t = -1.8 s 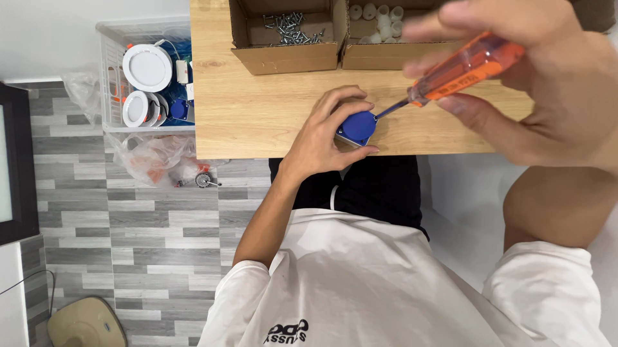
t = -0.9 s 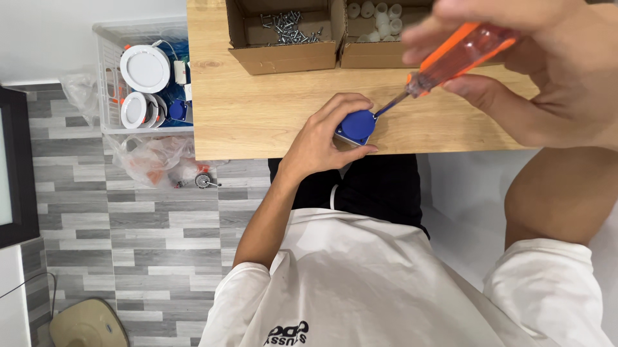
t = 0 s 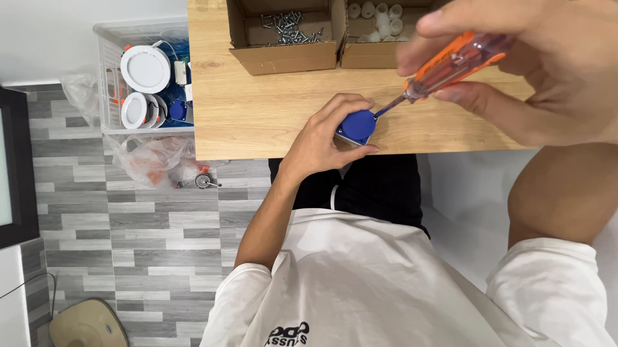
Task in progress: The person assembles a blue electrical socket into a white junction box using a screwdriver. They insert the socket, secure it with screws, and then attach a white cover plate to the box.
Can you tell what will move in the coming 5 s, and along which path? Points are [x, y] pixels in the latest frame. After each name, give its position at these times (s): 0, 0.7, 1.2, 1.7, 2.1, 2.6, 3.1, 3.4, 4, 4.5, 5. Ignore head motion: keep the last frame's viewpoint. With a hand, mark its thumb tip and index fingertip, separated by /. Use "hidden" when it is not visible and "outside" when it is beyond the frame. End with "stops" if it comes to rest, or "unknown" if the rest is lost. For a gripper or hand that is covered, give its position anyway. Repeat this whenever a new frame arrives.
orange-handled screwdriver: [444, 69] [443, 57] [449, 62] [436, 75] [435, 73] [431, 71] [435, 59] [431, 60] [425, 59] [434, 61] [418, 67]
right hand: [439, 90]/[431, 17] [375, 80]/[487, 33] [415, 93]/[444, 20] [404, 115]/[421, 35] [403, 92]/[425, 34] [381, 93]/[421, 29] [395, 89]/[441, 17] [376, 83]/[429, 17] [404, 96]/[418, 14] [442, 72]/[423, 19] [400, 98]/[412, 34]

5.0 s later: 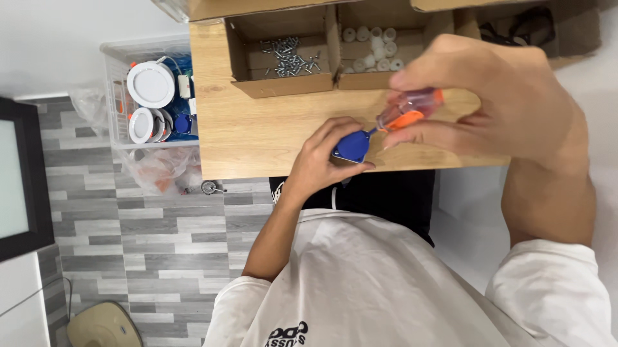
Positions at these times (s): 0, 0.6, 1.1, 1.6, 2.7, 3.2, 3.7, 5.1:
orange-handled screwdriver: [403, 112] [475, 132] [383, 36] [368, 45] [424, 140] [421, 149] [422, 154] [460, 91]
white junction box with blue socket: [351, 147] [345, 139] [350, 130] [346, 122] [344, 125] [344, 125] [344, 125] [351, 135]
small metal screw: [368, 134] [354, 124] [358, 116] [354, 104] [354, 109] [354, 109] [354, 109] hidden
small metal screw: hidden hidden hidden [302, 32] [323, 138] [324, 145] [320, 147] [363, 118]
left hand: [373, 167]/[362, 127] [365, 152]/[348, 119] [365, 141]/[349, 109] [361, 134]/[340, 104] [317, 149]/[319, 125] [322, 149]/[323, 138] [317, 149]/[318, 141] [376, 150]/[355, 111]
right hand: [387, 138]/[396, 84] [484, 173]/[507, 100] [380, 50]/[431, 13] [370, 67]/[392, 27] [465, 138]/[476, 138] [455, 151]/[473, 149] [455, 164]/[485, 152] [455, 106]/[518, 20]

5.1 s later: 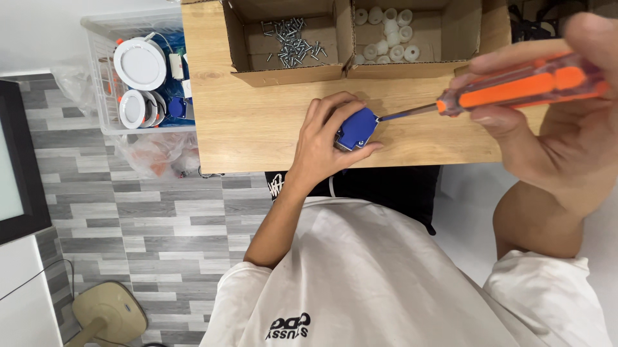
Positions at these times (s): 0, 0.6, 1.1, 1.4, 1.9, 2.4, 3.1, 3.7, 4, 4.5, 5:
orange-handled screwdriver: [492, 94] [433, 79] [423, 91] [422, 103] [424, 96] [425, 107] [424, 113] [421, 116] [433, 103] [426, 113] [430, 133]
white junction box with blue socket: [357, 129] [353, 139] stops
small metal screw: [378, 120] [371, 123] [368, 124] stops
left hand: [384, 145]/[363, 103] [378, 165]/[366, 118] [380, 168]/[369, 120] [379, 171]/[368, 123] stops
right hand: [482, 109]/[579, 17] [397, 102]/[439, 23] [351, 98]/[411, 37] [418, 114]/[406, 54] [363, 94]/[416, 57] [415, 123]/[407, 67] [452, 119]/[393, 77] [354, 120]/[392, 71] [419, 137]/[396, 66] [363, 114]/[396, 70] [454, 131]/[401, 109]

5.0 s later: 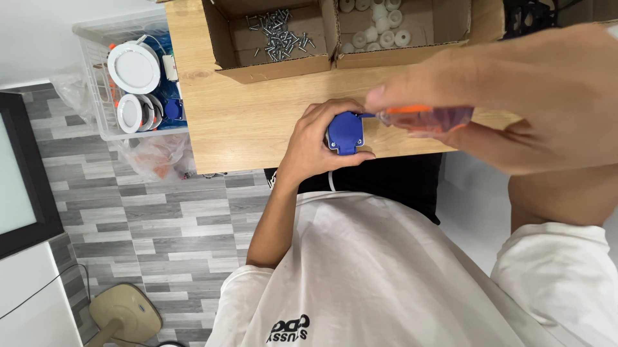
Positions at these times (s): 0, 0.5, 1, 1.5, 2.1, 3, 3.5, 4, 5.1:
orange-handled screwdriver: [415, 117] [405, 89] [414, 100] [382, 77] [389, 93] [414, 108] [439, 115] [494, 69] [398, 100]
white junction box with blue socket: [345, 133] [344, 134] [345, 133] [345, 134] [345, 132] [345, 133] [346, 133] [343, 128] [361, 117]
left hand: [375, 159]/[360, 113] [372, 158]/[352, 113] [375, 159]/[362, 112] [374, 159]/[355, 107] [376, 159]/[358, 111] [375, 154]/[359, 111] [373, 153]/[360, 111] [376, 147]/[352, 107] [366, 144]/[345, 108]
right hand: [441, 113]/[382, 93] [330, 108]/[379, 43] [445, 99]/[383, 68] [354, 123]/[358, 23] [362, 125]/[372, 53] [387, 128]/[420, 61] [404, 126]/[456, 64] [572, 61]/[554, 46] [427, 100]/[447, 89]

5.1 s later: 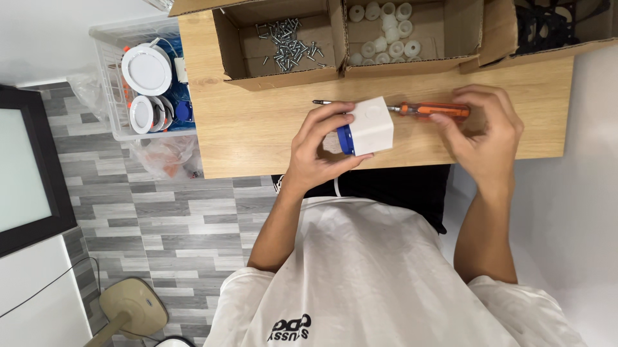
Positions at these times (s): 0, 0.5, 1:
left hand: [370, 154]/[350, 119] [365, 148]/[358, 131] [370, 162]/[352, 110]
right hand: [434, 110]/[454, 100] [386, 146]/[383, 102] [371, 164]/[383, 105]

